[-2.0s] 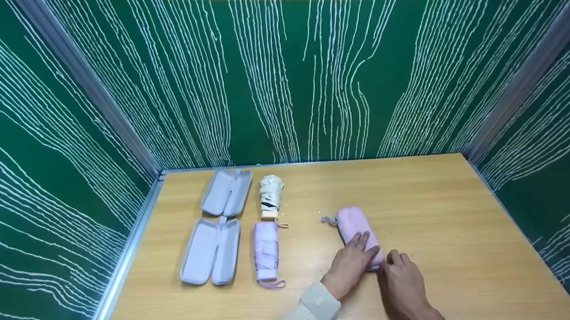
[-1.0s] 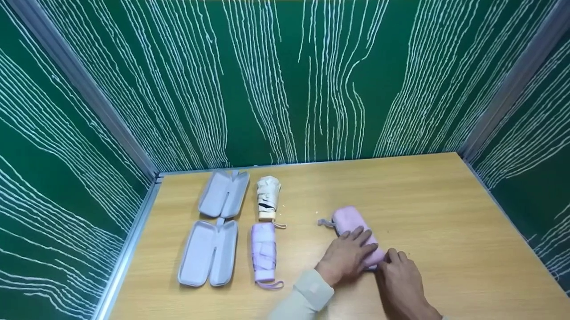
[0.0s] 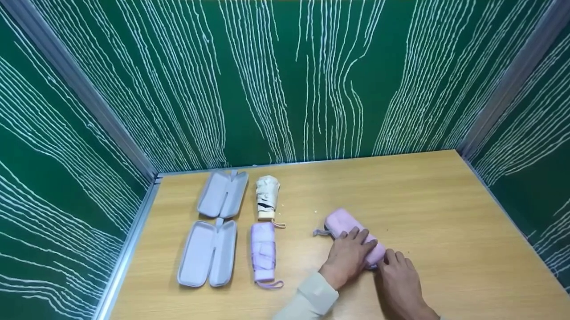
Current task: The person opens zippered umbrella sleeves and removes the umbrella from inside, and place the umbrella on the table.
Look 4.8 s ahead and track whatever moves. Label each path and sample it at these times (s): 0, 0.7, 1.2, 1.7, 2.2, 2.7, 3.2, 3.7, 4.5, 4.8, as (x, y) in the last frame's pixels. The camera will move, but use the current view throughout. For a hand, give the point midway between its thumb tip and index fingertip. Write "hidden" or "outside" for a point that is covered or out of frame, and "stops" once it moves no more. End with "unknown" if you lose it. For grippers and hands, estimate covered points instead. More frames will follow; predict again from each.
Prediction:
left hand: (383, 248) (383, 248) (382, 247) (367, 239) stops
right hand: (395, 263) (396, 264) (395, 264) (393, 264) (394, 263) (393, 261) (388, 261) (386, 261) (378, 259) (376, 258)

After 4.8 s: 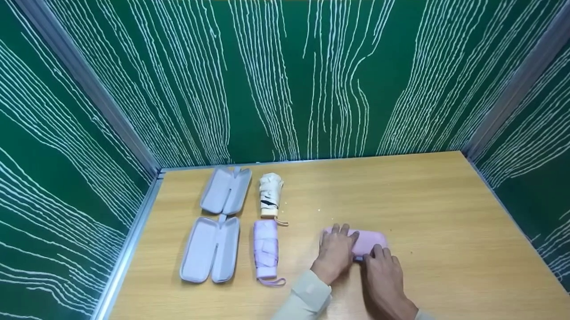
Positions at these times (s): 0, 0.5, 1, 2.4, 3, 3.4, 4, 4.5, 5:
right hand: (380, 258) (376, 261) (368, 259) (361, 258) (390, 243) (394, 231) (390, 236) (391, 241) (388, 247)

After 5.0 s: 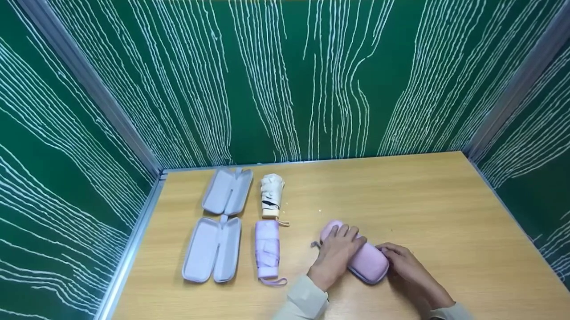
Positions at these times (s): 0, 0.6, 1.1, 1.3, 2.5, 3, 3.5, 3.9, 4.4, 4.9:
pink zippered umbrella case: (355, 252) (349, 248) (348, 249) (348, 250) (342, 248) stops
left hand: (367, 243) (362, 241) (370, 247) (369, 249) (337, 239) (330, 240) stops
right hand: (389, 247) (382, 253) (381, 255) (381, 256) (380, 254) (379, 249) (381, 248) (369, 248) (361, 251) (359, 253)

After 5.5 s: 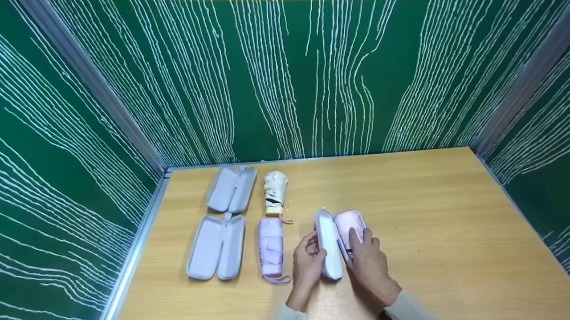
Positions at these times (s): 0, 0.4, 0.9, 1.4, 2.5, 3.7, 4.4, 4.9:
pink zippered umbrella case: (343, 244) (343, 244) (343, 244) (342, 244) (338, 243) (327, 228) (326, 223) (328, 218)
pink folded umbrella: (354, 242) (354, 242) (355, 242) (355, 241) (360, 232) (376, 227) (374, 231) (373, 224)
left hand: (332, 238) (333, 238) (332, 238) (333, 238) (327, 237) (314, 223) (314, 215) (317, 209)
right hand: (362, 241) (362, 240) (361, 238) (362, 237) (373, 231) (386, 226) (381, 230) (380, 222)

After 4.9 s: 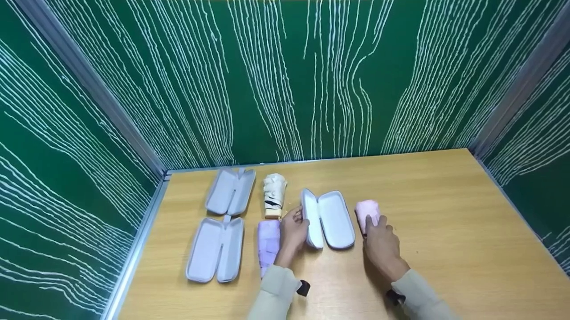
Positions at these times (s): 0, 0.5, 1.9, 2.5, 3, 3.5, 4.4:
pink zippered umbrella case: (327, 220) (329, 214) (325, 201) (325, 197) stops
pink folded umbrella: (371, 226) (370, 217) (368, 201) (366, 197) stops
left hand: (316, 211) (318, 207) (314, 196) (314, 194) stops
right hand: (379, 224) (381, 213) (376, 201) stops

